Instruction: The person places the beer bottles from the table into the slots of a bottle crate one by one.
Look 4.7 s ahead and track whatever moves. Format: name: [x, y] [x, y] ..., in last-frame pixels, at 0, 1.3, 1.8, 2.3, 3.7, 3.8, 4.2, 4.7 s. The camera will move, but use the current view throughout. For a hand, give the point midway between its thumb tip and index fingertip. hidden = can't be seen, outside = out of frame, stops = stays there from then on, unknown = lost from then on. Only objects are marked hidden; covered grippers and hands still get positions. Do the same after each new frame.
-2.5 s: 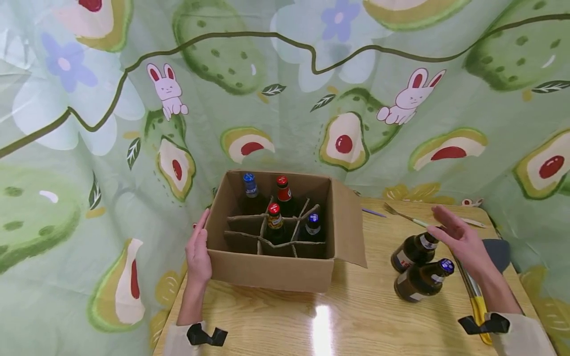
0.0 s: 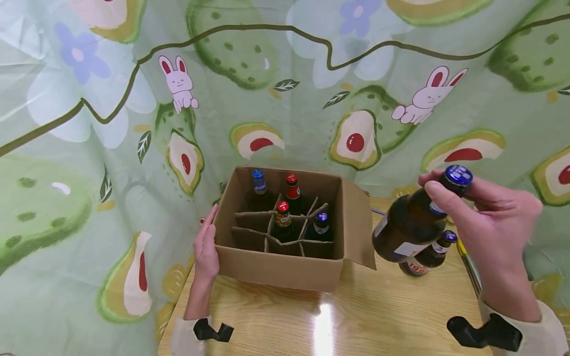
blue-capped dark beer bottle: [413, 222] [233, 230] [238, 241] [244, 243] [250, 245] stops
right hand: [428, 180] [220, 219] [235, 240] [240, 243] [399, 195] [417, 200] [439, 228] [434, 237]

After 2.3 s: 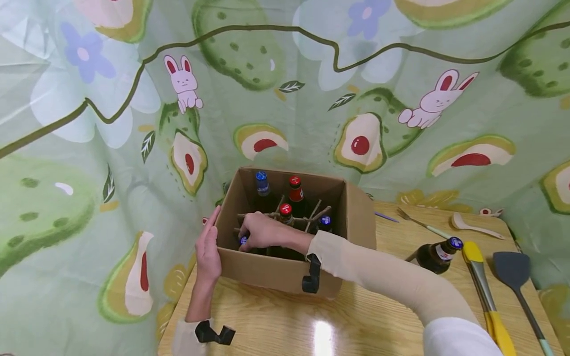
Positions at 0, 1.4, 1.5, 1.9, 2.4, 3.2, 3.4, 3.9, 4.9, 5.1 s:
blue-capped dark beer bottle: [432, 258] [432, 258] [432, 258] [432, 258] [431, 263] [431, 263] [431, 263] [432, 266] [433, 201] [398, 194]
right hand: [242, 244] [404, 199] [423, 205] [445, 234] [439, 243] [438, 240] [439, 241] [442, 241] [438, 158] [399, 146]

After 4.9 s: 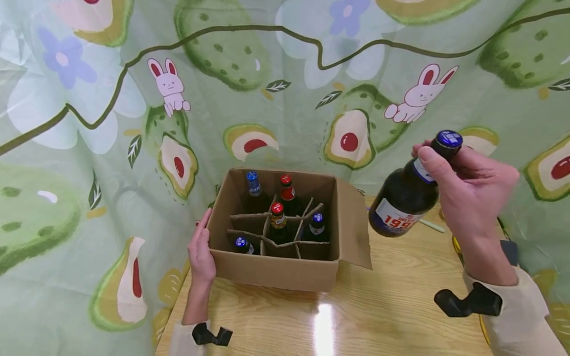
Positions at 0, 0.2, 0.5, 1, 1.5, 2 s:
blue-capped dark beer bottle: [407, 194] [371, 187] [321, 210] [312, 236] [315, 246] [315, 250]
right hand: [420, 151] [381, 141] [318, 176] [302, 224] [310, 244] [316, 251]

